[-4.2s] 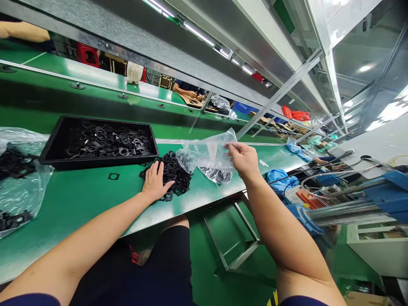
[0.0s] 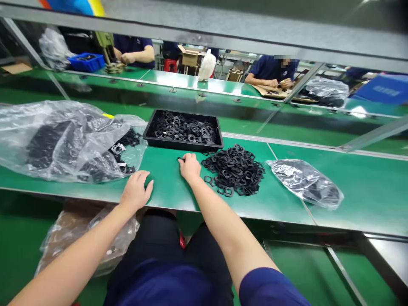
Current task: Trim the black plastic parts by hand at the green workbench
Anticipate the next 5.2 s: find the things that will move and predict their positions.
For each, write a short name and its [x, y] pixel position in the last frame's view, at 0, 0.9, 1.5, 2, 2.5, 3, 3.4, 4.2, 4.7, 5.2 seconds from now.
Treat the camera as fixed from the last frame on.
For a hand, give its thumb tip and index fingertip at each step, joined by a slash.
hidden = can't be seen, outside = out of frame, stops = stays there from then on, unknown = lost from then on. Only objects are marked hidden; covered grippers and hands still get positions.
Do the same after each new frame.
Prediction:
small black square plastic frame: [180, 159] [191, 155] [181, 158] [182, 158] [183, 159] [189, 155] stops
black plastic part with round opening: hidden hidden hidden [130, 166] [166, 153] [185, 159] [184, 155] stops
left hand: [150, 183]/[149, 175] [152, 183]/[150, 177] [141, 168]/[143, 165] [134, 168]/[133, 168] [173, 154]/[170, 153] [190, 160]/[188, 156] [184, 149]/[184, 150] [187, 155]/[186, 149] stops
right hand: [179, 159]/[182, 158] [190, 154]/[189, 156] [180, 156]/[179, 158] [182, 156]/[181, 159] [188, 153]/[187, 151] [193, 151]/[191, 148] [191, 152]/[190, 150] stops

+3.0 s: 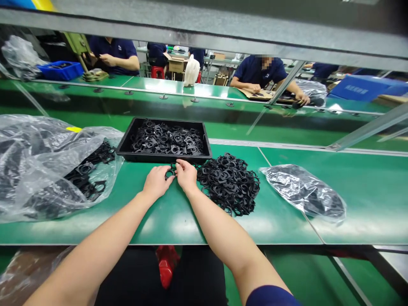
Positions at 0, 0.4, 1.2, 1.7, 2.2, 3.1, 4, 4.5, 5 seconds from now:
black plastic part with round opening: [168, 174] [166, 171] [162, 169] [164, 171] [163, 170] [163, 170] [163, 171] [163, 170] [164, 166]
left hand: [174, 176]/[172, 170] [166, 164]/[167, 165] [169, 171]/[168, 162] [170, 173]/[172, 165] [170, 172]/[171, 164] [165, 166]/[165, 164] [164, 164]/[165, 165] [164, 163]/[164, 163] [167, 168]/[167, 162]
right hand: [177, 164]/[175, 161] [174, 166]/[174, 164] [170, 167]/[172, 165] [169, 169]/[171, 164] [170, 167]/[172, 163] [168, 168]/[171, 165] [167, 169]/[169, 166] [168, 168]/[171, 165] [171, 167]/[174, 162]

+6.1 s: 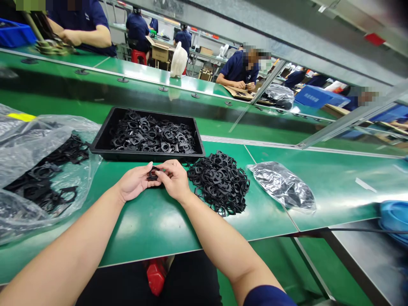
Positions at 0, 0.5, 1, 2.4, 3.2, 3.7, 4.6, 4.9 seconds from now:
small black square plastic frame: [154, 174] [155, 175] [158, 178] [158, 170] [157, 173] [162, 171] stops
black plastic part with round opening: [151, 177] [152, 178] [155, 183] [155, 174] [154, 177] [156, 166] [157, 168] [156, 170]
left hand: [154, 165]/[161, 170] [157, 168]/[164, 173] [159, 175]/[162, 178] [155, 172]/[161, 166] [155, 169]/[156, 174] [160, 171]/[161, 168] stops
right hand: [158, 172]/[156, 168] [157, 173]/[155, 172] [158, 173]/[160, 175] [160, 170]/[160, 171] [160, 171]/[157, 170] [163, 166]/[164, 167] [164, 166]/[163, 169] [165, 166]/[166, 164]

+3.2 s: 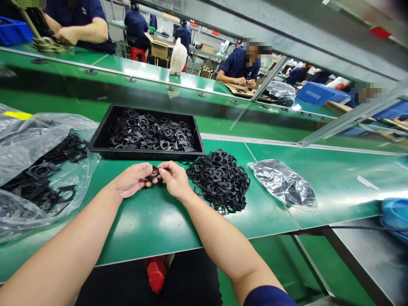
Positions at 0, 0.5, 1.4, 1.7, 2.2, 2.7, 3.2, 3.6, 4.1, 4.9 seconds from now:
black plastic part with round opening: [153, 175] [154, 164] [156, 166] [154, 168] [155, 171] [155, 173] [157, 176] [154, 172] [153, 171] [150, 176]
left hand: [154, 167]/[155, 173] [159, 169]/[160, 166] [160, 170]/[161, 164] [159, 171]/[162, 167] [158, 167]/[156, 163] [159, 168]/[155, 165] [161, 172]/[159, 163] [161, 173]/[159, 166] [158, 170]/[153, 159] [158, 175]/[149, 166]
right hand: [159, 170]/[156, 168] [162, 164]/[163, 166] [163, 164]/[162, 167] [164, 164]/[165, 162] [162, 167]/[157, 164] [162, 167]/[159, 168] [162, 168]/[162, 167] [163, 164]/[165, 167] [160, 169]/[160, 168] [157, 172]/[160, 173]

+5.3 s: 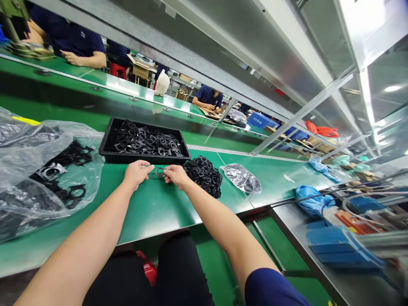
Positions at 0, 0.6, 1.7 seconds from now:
right hand: [161, 171]/[164, 172] [161, 136]/[164, 143] [196, 194]/[195, 190]

